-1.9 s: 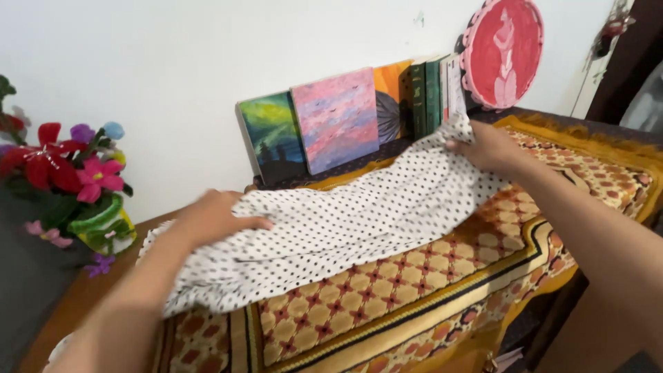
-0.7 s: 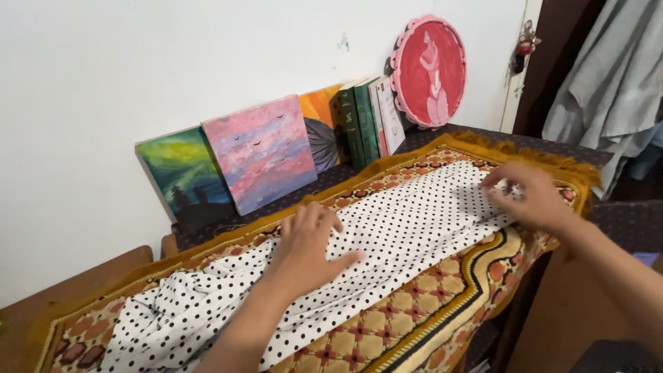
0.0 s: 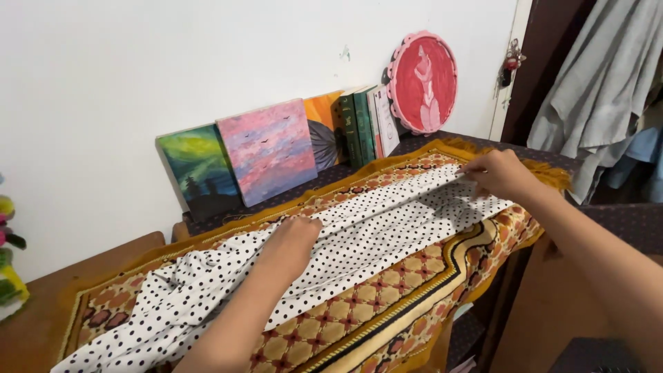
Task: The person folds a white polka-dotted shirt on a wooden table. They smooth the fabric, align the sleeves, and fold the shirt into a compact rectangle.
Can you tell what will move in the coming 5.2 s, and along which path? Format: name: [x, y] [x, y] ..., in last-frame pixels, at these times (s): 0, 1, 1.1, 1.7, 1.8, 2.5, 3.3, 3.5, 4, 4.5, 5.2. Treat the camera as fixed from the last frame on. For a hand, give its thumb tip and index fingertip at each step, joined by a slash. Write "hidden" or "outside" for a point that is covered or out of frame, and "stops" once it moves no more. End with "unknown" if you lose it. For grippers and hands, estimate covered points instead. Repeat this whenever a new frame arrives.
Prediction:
white polka-dotted shirt: [326, 249] [331, 241] [331, 243] [321, 237] [321, 237] [315, 239] [331, 245] [330, 239] [307, 249] [319, 244] [290, 245]
left hand: [299, 240]/[313, 238] [323, 223]/[311, 222] [322, 219]/[311, 218] [356, 253]/[355, 232] [354, 258]/[358, 232] [329, 252]/[362, 226] [331, 226]/[317, 214] [323, 228]/[318, 215] [336, 241]/[331, 227] [119, 357]/[121, 333] [257, 204]/[264, 140]
right hand: [467, 182]/[461, 177] [449, 179]/[446, 173] [451, 174]/[446, 165] [432, 202]/[424, 196] [421, 222]/[411, 208] [501, 184]/[485, 179] [444, 182]/[435, 173] [438, 173]/[436, 162] [408, 187]/[428, 176] [275, 254]/[282, 231] [300, 151]/[297, 140]

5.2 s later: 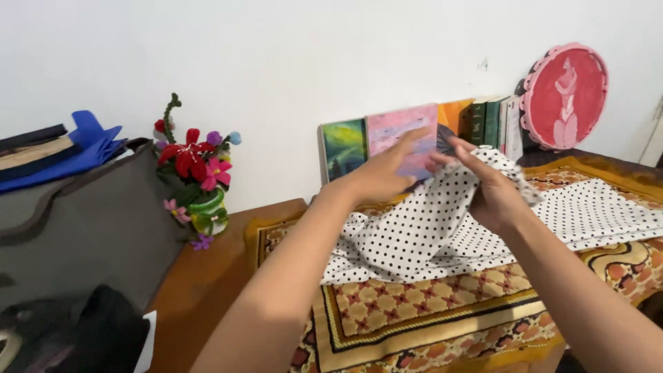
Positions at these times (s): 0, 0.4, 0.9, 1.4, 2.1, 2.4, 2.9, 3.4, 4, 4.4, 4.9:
white polka-dotted shirt: [451, 223] [426, 215] [442, 199] [471, 209] [462, 237] [455, 238] [459, 241] [459, 241] [457, 238] stops
left hand: [422, 187]/[433, 138] [368, 228]/[367, 228] [358, 189]/[357, 195] [370, 194]/[363, 199] [408, 231]/[386, 213] [430, 223]/[412, 196] [465, 264]/[450, 229] [418, 227]/[385, 214] [454, 282]/[450, 261] [450, 262]/[447, 262] [448, 246]/[462, 244]
right hand: [463, 150]/[449, 141] [468, 63]/[435, 105] [517, 48]/[512, 59] [605, 102]/[605, 104] [626, 227]/[631, 220] [600, 204]/[618, 209] [606, 230]/[590, 207] [509, 217]/[517, 202] [498, 247]/[502, 246] [481, 277]/[493, 266] [533, 262]/[524, 251]

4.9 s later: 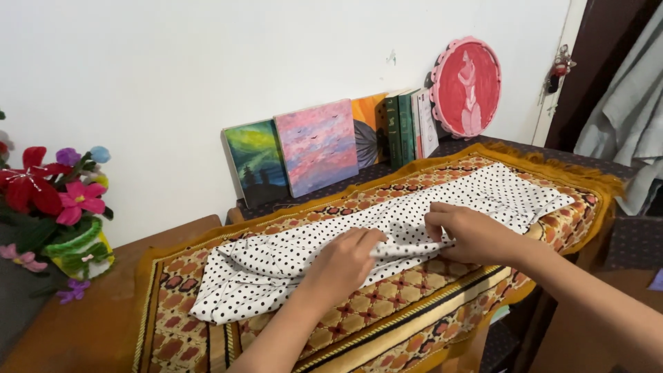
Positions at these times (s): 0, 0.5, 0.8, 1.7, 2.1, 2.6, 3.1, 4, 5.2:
white polka-dotted shirt: [378, 233] [378, 239] [376, 235] [369, 238] [367, 239] [370, 238] [366, 236] [367, 236] [335, 251]
left hand: [368, 246]/[382, 242] [362, 238]/[378, 245] [362, 230]/[378, 241] [377, 242]/[387, 248] [405, 257]/[397, 245] [395, 255]/[393, 245] [396, 240]/[385, 239] [359, 229]/[310, 219] [357, 196]/[334, 197]
right hand: [448, 250]/[439, 240] [495, 223]/[481, 221] [499, 219]/[497, 216] [501, 202]/[492, 192] [494, 203]/[544, 195] [507, 171]/[518, 163] [482, 198]/[473, 175] [494, 196]/[574, 196] [419, 255]/[404, 223]

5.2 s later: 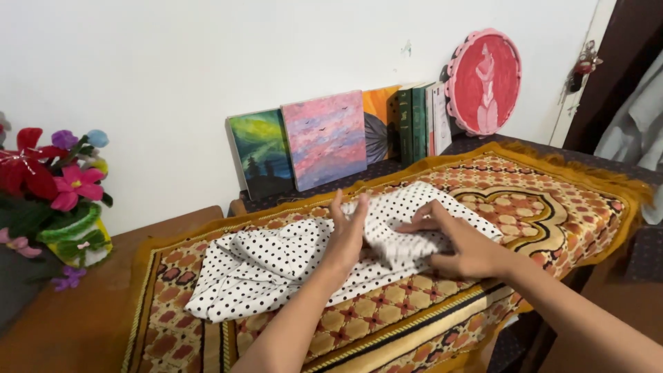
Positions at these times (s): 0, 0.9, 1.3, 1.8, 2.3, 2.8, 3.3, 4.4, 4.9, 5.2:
white polka-dotted shirt: [342, 252] [337, 252] [337, 252] [346, 249] [283, 261] [278, 265] [275, 274] [307, 242] [293, 258] [307, 260]
left hand: [368, 194]/[342, 193] [403, 249]/[368, 203] [412, 249]/[387, 225] [386, 238]/[366, 226] [236, 197]/[236, 220] [249, 267]/[220, 254] [273, 255]/[256, 236] [288, 213]/[260, 219] [323, 233]/[289, 232] [348, 239]/[332, 228]
right hand: [431, 259]/[416, 225] [419, 209]/[421, 201] [412, 205]/[409, 195] [442, 188]/[448, 188] [249, 216]/[273, 191] [296, 244]/[300, 217] [297, 260]/[309, 229] [373, 200]/[366, 229] [350, 222]/[346, 227] [365, 243]/[365, 234]

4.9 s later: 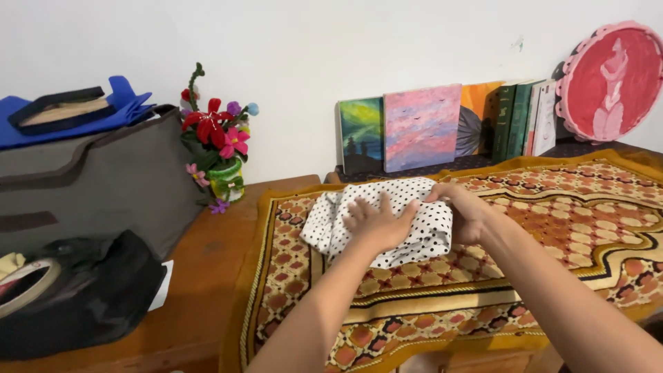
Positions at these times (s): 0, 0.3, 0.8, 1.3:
white polka-dotted shirt: [381, 222] [393, 226] [406, 232] [415, 231]
left hand: [416, 198]/[383, 198] [439, 202]/[421, 199] [379, 231]/[335, 213] [364, 203]/[344, 190]
right hand: [435, 202]/[428, 208] [446, 223]/[446, 218] [420, 178]/[454, 186] [434, 191]/[437, 206]

